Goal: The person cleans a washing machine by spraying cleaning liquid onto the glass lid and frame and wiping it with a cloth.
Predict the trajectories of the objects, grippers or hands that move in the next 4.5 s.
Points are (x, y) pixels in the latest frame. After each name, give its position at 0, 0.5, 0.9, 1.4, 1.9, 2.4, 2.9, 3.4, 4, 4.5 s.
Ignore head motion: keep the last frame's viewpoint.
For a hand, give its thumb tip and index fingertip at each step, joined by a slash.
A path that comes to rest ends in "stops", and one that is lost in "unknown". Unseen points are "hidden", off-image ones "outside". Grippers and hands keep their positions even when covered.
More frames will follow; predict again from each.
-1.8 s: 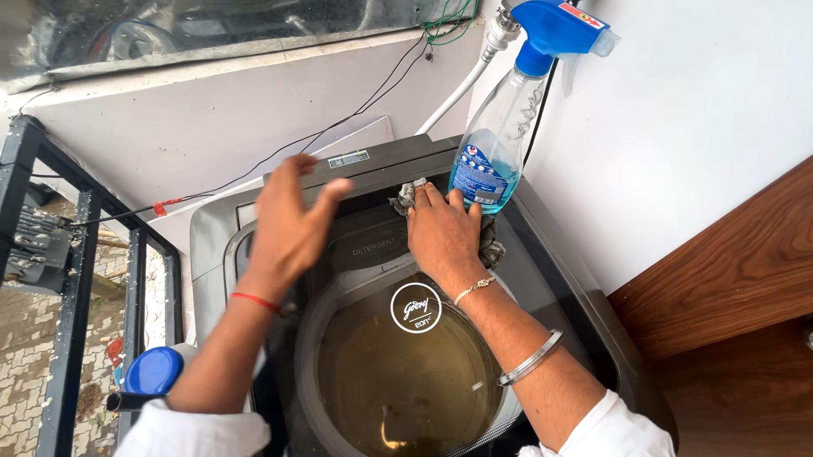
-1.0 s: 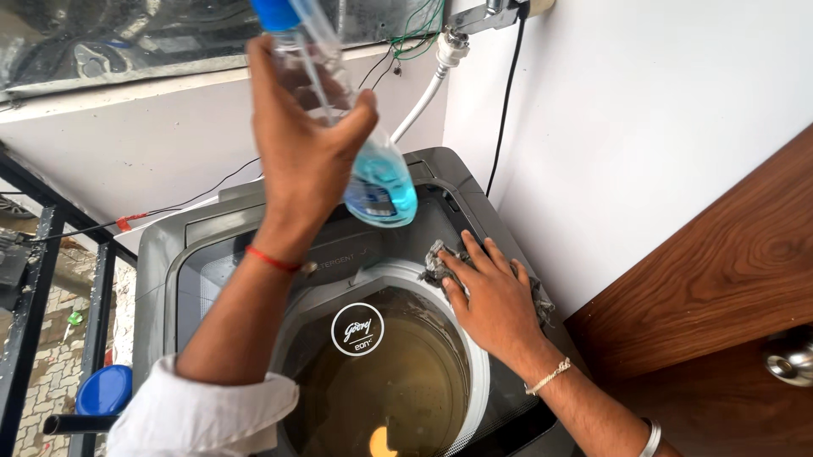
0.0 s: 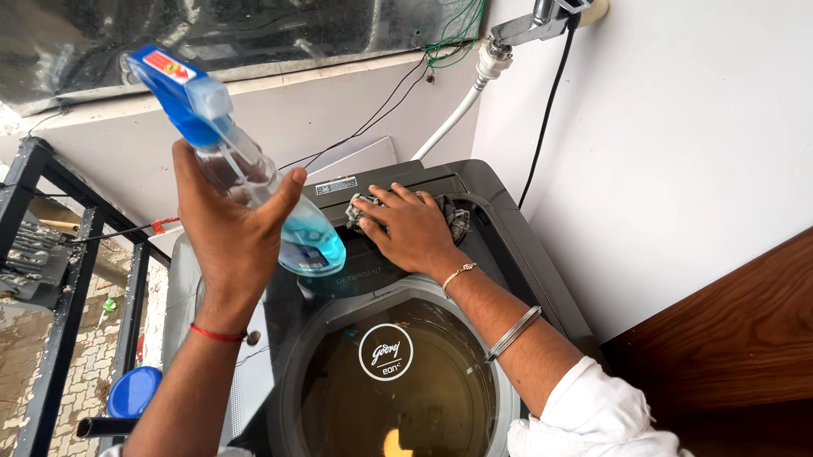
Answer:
blue spray bottle: (254, 184) (270, 126) (287, 121) (289, 125) (293, 126) (287, 123) (289, 123) (291, 126) (287, 125) (283, 127)
grey cleaning cloth: (406, 218) (446, 234) (482, 220) (457, 206) (479, 225) (523, 294) (547, 347) (491, 240) (436, 247) (511, 343)
left hand: (300, 166)/(220, 140) (305, 99)/(235, 86) (312, 108)/(256, 84) (314, 109)/(258, 83) (316, 110)/(262, 87) (309, 112)/(258, 88) (308, 111)/(258, 83) (312, 112)/(261, 84) (312, 113)/(257, 82) (306, 117)/(247, 86)
right hand: (364, 222)/(358, 200) (412, 246)/(408, 216) (450, 216)/(460, 191) (408, 203)/(414, 183) (447, 226)/(451, 200) (486, 293)/(490, 261) (507, 350)/(510, 308) (455, 238)/(463, 207) (397, 258)/(398, 221) (470, 354)/(466, 310)

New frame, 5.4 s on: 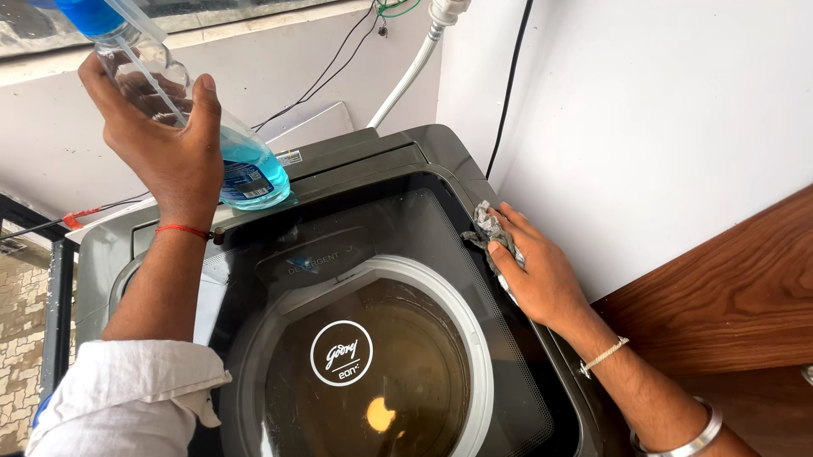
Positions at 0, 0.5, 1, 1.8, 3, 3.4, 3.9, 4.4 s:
blue spray bottle: (184, 112) (184, 110) (183, 109) (187, 106) (238, 336) outside outside hidden
grey cleaning cloth: (495, 239) (438, 162) (412, 139) (466, 218) (587, 418) (595, 456) outside outside
left hand: (200, 97)/(126, 60) (202, 92)/(131, 58) (203, 94)/(132, 55) (203, 95)/(137, 55) (256, 279)/(270, 277) outside outside outside
right hand: (494, 244)/(493, 219) (438, 170)/(436, 145) (406, 139)/(410, 129) (460, 225)/(460, 191) (591, 436)/(587, 383) outside/(572, 414) outside outside

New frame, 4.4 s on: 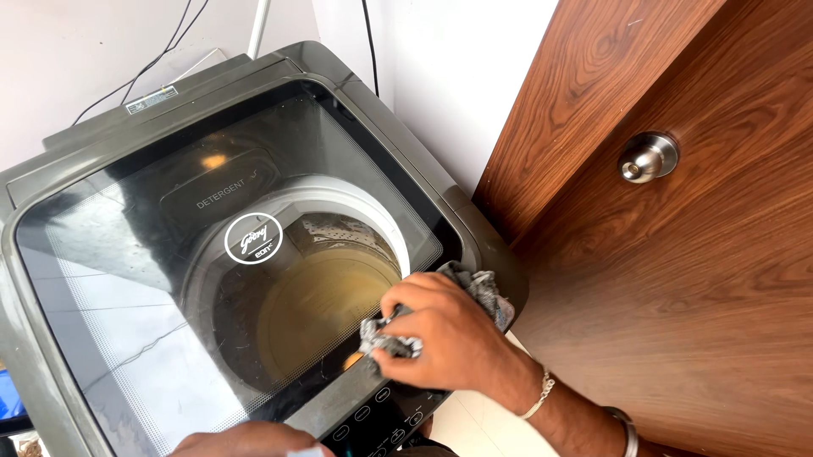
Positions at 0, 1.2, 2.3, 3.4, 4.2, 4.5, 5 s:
grey cleaning cloth: (434, 315) (290, 372) (190, 358) (107, 222) (100, 217) (101, 218) (112, 236)
left hand: outside/(310, 442) outside outside outside/(21, 449) outside outside outside
right hand: (380, 357)/(391, 347) (271, 450)/(255, 429) (149, 422)/(133, 373) (55, 255)/(54, 222) (51, 247)/(46, 212) (50, 247)/(48, 213) (61, 269)/(61, 234)

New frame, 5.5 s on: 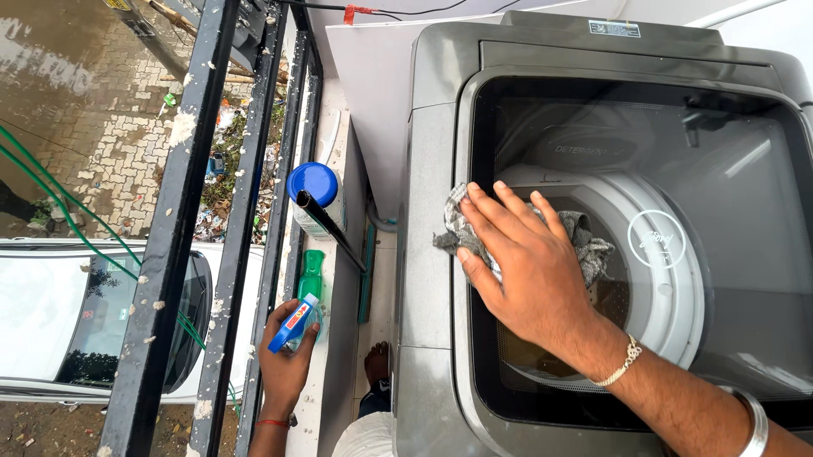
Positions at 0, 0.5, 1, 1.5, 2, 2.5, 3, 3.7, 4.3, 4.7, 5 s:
blue spray bottle: (301, 326) (292, 310) (292, 310) (292, 310) hidden hidden hidden hidden hidden hidden hidden
grey cleaning cloth: (521, 241) (488, 301) (468, 258) (484, 173) (516, 54) (612, 57) (679, 60) (645, 48) (627, 49) (718, 64) (760, 74)
left hand: (317, 325)/(297, 302) (315, 361)/(229, 351) (391, 289)/(379, 235) (407, 166)/(398, 117) (463, 23)/outside (572, 12)/outside (508, 36)/(502, 2) (509, 31)/(505, 4) (518, 32)/(508, 4) stops
right hand: (464, 255)/(467, 206) (424, 337)/(419, 280) (380, 286)/(375, 223) (400, 204)/(396, 153) (426, 85)/(423, 39) (532, 49)/(538, 7) (649, 33)/(656, 27) (587, 37)/(582, 14) (581, 35)/(569, 17) (675, 49)/(664, 27) (735, 63)/(726, 45)

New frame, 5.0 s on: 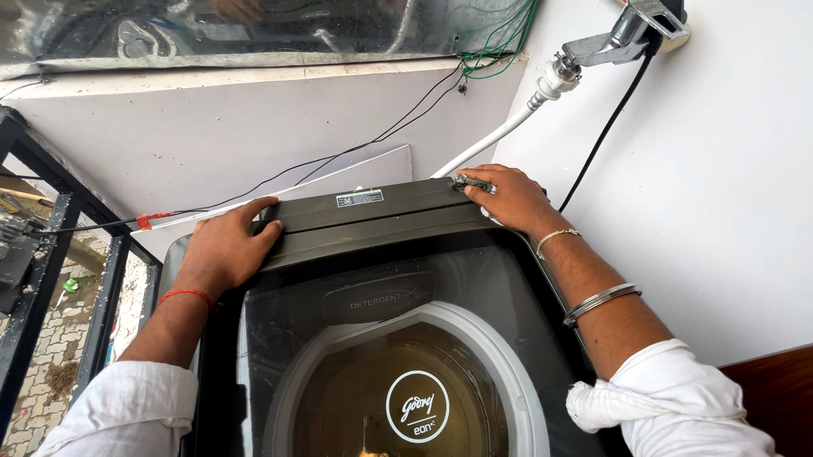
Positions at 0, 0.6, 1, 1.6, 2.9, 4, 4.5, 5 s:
grey cleaning cloth: (489, 194) (514, 206) (508, 202) (576, 303) (624, 415) (450, 255) (318, 281) (309, 347)
left hand: (277, 226)/(271, 201) (276, 227)/(270, 203) (275, 226)/(270, 202) (278, 217)/(271, 198) (275, 220)/(271, 202) (276, 225)/(276, 206) (254, 212)/(272, 199) (271, 217)/(279, 192)
right hand: (466, 193)/(458, 180) (500, 203)/(491, 186) (499, 199)/(494, 183) (568, 303)/(566, 273) (580, 415)/(579, 363) (406, 267)/(398, 229) (263, 313)/(251, 266) (253, 416)/(235, 362)

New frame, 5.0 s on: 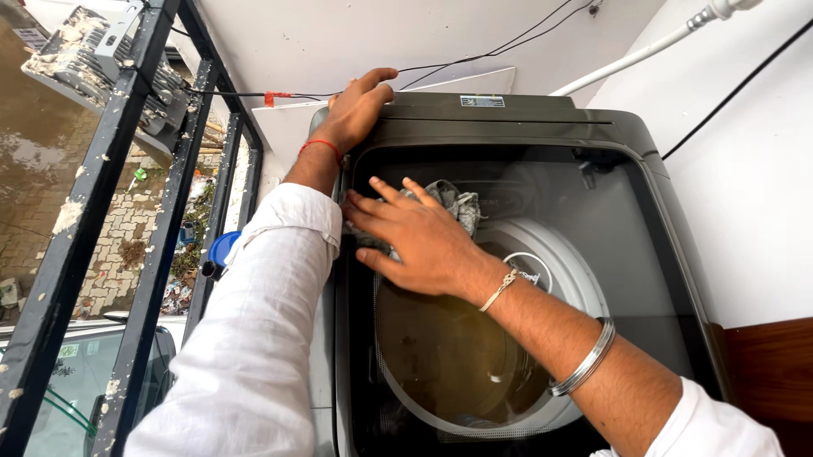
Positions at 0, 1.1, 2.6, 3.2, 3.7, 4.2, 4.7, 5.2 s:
grey cleaning cloth: (417, 216) (452, 414) (471, 235) (497, 164) (504, 165) (596, 172) (653, 260) (746, 301)
washing machine glass lid: (521, 289) (521, 289) (521, 289) (521, 289) (521, 289) (521, 289) (497, 289) (505, 278)
left hand: (391, 97)/(398, 78) outside/(508, 427) (626, 419)/(739, 381) (611, 331)/(656, 320) (552, 398)/(616, 305) (456, 443)/(458, 416) (437, 442)/(445, 425) (429, 439)/(444, 413)
right hand: (360, 259)/(349, 212) outside/(382, 434) (442, 265)/(423, 223) (469, 147)/(474, 121) (477, 158)/(478, 127) (579, 178)/(604, 145) (637, 269)/(657, 234) (763, 308)/(725, 291)

